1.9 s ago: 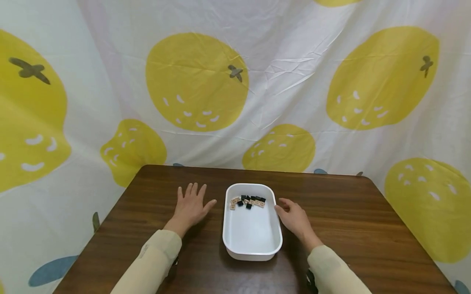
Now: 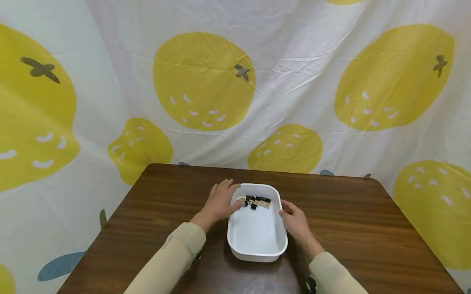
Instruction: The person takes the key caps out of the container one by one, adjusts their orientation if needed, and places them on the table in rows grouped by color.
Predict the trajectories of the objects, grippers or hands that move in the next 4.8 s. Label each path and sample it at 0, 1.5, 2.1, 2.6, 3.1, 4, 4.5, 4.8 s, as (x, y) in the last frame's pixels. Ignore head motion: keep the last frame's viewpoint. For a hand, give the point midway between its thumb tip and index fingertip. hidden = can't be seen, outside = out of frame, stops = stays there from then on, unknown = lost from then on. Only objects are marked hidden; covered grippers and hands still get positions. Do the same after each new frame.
black key cap: (254, 207) (254, 207) (257, 210) (258, 212) (259, 211) (253, 192) (222, 185) (213, 188)
left hand: (244, 190) (256, 205) (255, 206) (257, 210) (259, 210) (255, 190) (227, 184) (218, 183)

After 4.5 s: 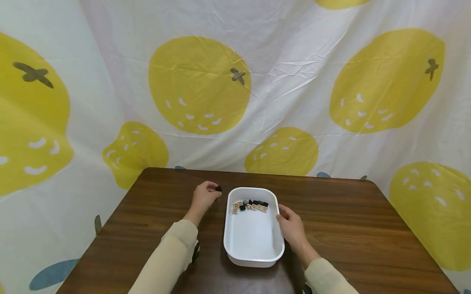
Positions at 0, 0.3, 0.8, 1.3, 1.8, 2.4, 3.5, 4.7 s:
black key cap: (219, 189) (210, 191) (207, 208) (205, 213) stops
left hand: (224, 187) (214, 186) (213, 203) (209, 209) (211, 208) (217, 195) (246, 199) (245, 207)

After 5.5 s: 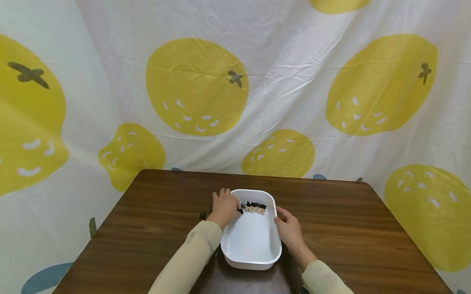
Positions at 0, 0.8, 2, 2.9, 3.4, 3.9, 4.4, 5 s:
black key cap: (241, 211) (245, 199) (245, 209) (247, 201) (247, 200) (248, 196) (248, 197) (261, 237)
left hand: (242, 210) (246, 198) (247, 206) (248, 198) stops

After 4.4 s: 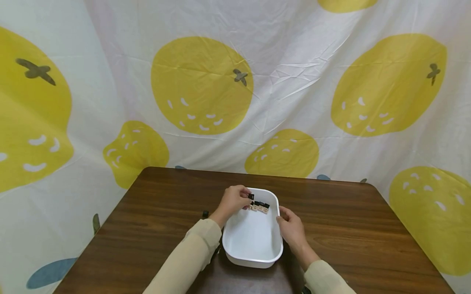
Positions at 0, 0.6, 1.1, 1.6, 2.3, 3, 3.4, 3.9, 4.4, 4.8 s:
black key cap: (251, 197) (264, 237) (264, 237) (264, 237) (264, 233) (259, 211) (258, 206) (257, 202) (235, 188) (208, 193)
left hand: (253, 195) (253, 196) (264, 218) (265, 232) (265, 230) (260, 209) (259, 206) (259, 197) (239, 185) (214, 189)

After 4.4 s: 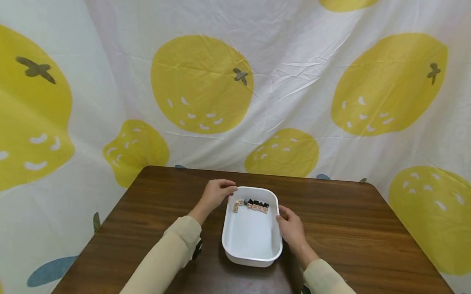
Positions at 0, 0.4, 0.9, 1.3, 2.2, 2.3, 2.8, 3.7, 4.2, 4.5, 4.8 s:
black key cap: (235, 187) (208, 192) (197, 205) (199, 211) stops
left hand: (239, 185) (214, 188) (203, 202) (204, 206) (207, 207) (207, 204) (228, 190) (263, 199) (258, 199) (256, 204) (255, 204)

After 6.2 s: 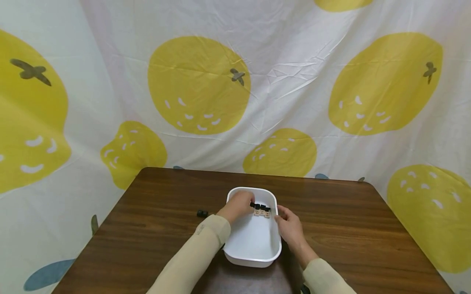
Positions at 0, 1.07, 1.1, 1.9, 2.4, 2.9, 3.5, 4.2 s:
black key cap: (252, 204) (254, 193) (254, 193) (233, 190) (208, 193) (193, 205) (195, 212) (196, 212)
left hand: (254, 203) (258, 193) (258, 193) (237, 188) (213, 189) (198, 201) (200, 208) (201, 205)

